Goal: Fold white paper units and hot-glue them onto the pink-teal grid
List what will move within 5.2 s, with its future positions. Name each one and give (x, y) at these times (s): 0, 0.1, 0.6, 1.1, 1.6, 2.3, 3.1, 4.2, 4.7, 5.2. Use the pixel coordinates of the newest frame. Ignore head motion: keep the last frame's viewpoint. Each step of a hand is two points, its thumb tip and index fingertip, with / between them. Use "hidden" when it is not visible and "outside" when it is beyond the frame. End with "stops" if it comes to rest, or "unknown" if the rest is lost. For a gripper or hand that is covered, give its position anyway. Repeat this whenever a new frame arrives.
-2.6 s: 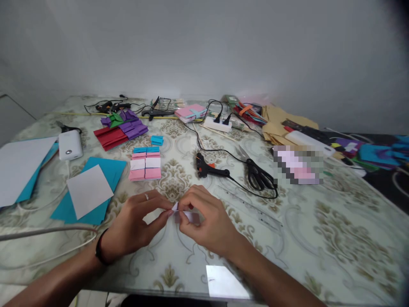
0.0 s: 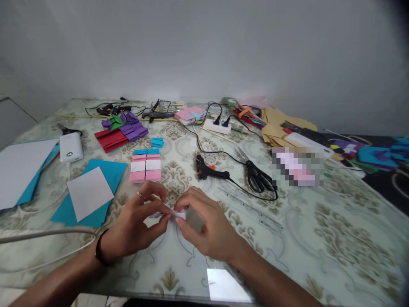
small folded white paper unit: (177, 215) (178, 215) (180, 219) (176, 208) (173, 206) (167, 210) (168, 211) (172, 204) (175, 208) (177, 205)
left hand: (166, 212)/(172, 216) (167, 212)/(174, 216) (164, 217)/(172, 224) (167, 212)/(175, 191) (164, 203)/(169, 204) (169, 212)/(172, 203) (170, 213)/(178, 197) (159, 206)/(168, 198) (165, 210)/(171, 202) (164, 208)/(168, 208)
right hand: (178, 217)/(178, 217) (178, 214)/(178, 219) (180, 218)/(179, 225) (186, 202)/(189, 206) (177, 213)/(177, 199) (178, 208)/(175, 215) (179, 212)/(180, 212) (181, 213)/(173, 203) (181, 210)/(171, 205) (185, 202)/(173, 201)

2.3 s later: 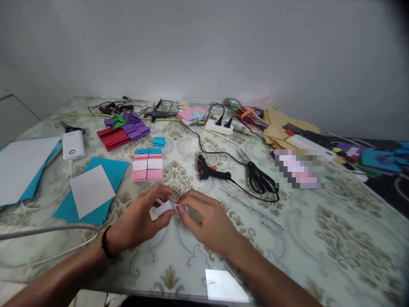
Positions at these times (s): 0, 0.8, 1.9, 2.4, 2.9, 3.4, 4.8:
small folded white paper unit: (169, 209) (170, 210) (174, 204) (177, 207) (179, 204) (181, 202) (175, 200)
left hand: (171, 211)/(174, 202) (172, 212)/(179, 197) (161, 205)/(169, 197) (167, 209)/(173, 201) (166, 207)/(170, 207) (171, 209)/(170, 210) (164, 210)/(164, 212)
right hand: (180, 207)/(176, 214) (180, 211)/(181, 212) (183, 213)/(175, 202) (182, 209)/(173, 204) (187, 201)/(175, 200) (183, 207)/(178, 205) (181, 207)/(177, 209)

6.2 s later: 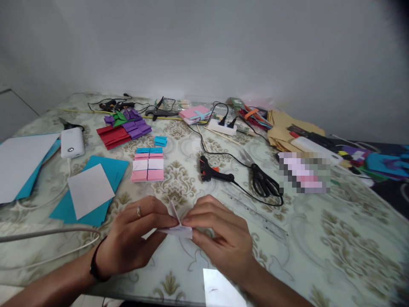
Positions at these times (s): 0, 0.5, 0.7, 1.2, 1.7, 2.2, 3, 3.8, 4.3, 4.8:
small folded white paper unit: (178, 228) (180, 227) (177, 229) (174, 231) (180, 217) (183, 217) (186, 210) (184, 218) (182, 211) (180, 211)
left hand: (165, 220)/(176, 227) (166, 222)/(180, 226) (173, 241)/(184, 228) (172, 219)/(177, 223) (171, 215)/(175, 220) (174, 215)/(180, 220) (174, 221)/(186, 217) (166, 219)/(172, 222) (173, 221)/(170, 224) (174, 221)/(178, 216)
right hand: (187, 223)/(182, 227) (182, 223)/(185, 228) (184, 225)/(184, 229) (177, 226)/(183, 228) (178, 219)/(178, 232) (181, 216)/(181, 232) (189, 199)/(193, 216) (182, 226)/(182, 221) (188, 217)/(191, 223) (189, 217)/(194, 218)

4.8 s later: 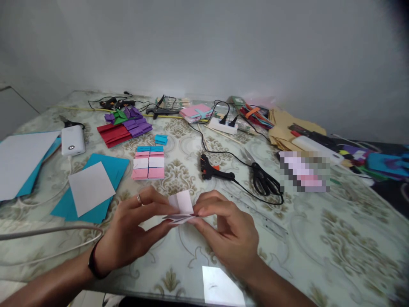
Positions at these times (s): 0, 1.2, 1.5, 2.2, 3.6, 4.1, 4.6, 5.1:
small folded white paper unit: (181, 209) (180, 223) (177, 221) (178, 216) (178, 208) (179, 208) (182, 205) (182, 200)
left hand: (175, 219)/(179, 214) (169, 227)/(188, 230) (169, 223)/(183, 234) (173, 224)/(180, 233) (181, 219)/(174, 232) unknown
right hand: (190, 216)/(195, 216) (192, 227)/(183, 235) (189, 226)/(181, 235) (190, 226)/(178, 237) (183, 202)/(186, 217) (177, 209)/(184, 222) (181, 206)/(184, 217) (185, 201)/(194, 215)

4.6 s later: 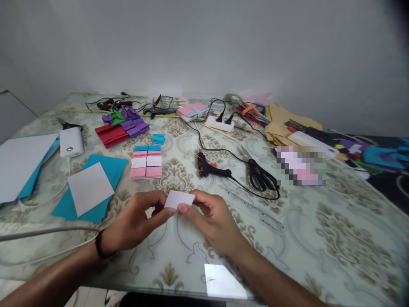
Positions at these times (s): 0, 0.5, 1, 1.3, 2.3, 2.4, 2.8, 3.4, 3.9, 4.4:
small folded white paper unit: (178, 201) (178, 197) (181, 194) (176, 202) (172, 197) (172, 197) (174, 206) (171, 211) (172, 211) (175, 207)
right hand: (178, 202)/(180, 213) (181, 197)/(190, 210) (184, 192)/(188, 205) (177, 204)/(182, 210) (181, 204)/(178, 209) (181, 205)/(178, 210) (181, 209)/(180, 214) (187, 208)/(185, 216) (181, 211)/(179, 219) (188, 210)/(186, 210)

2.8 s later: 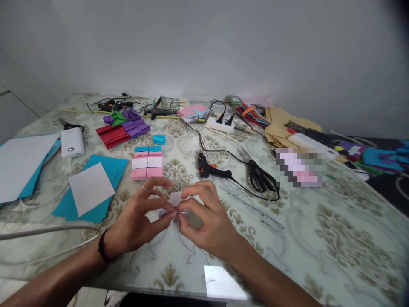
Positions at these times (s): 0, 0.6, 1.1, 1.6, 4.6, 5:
small folded white paper unit: (174, 206) (171, 212) (173, 212) (176, 207) (181, 200) (181, 197)
left hand: (170, 210)/(176, 216) (167, 211)/(170, 216) (171, 214)/(176, 220) (166, 208)/(170, 214) (161, 205)/(166, 210) (161, 202)/(166, 209)

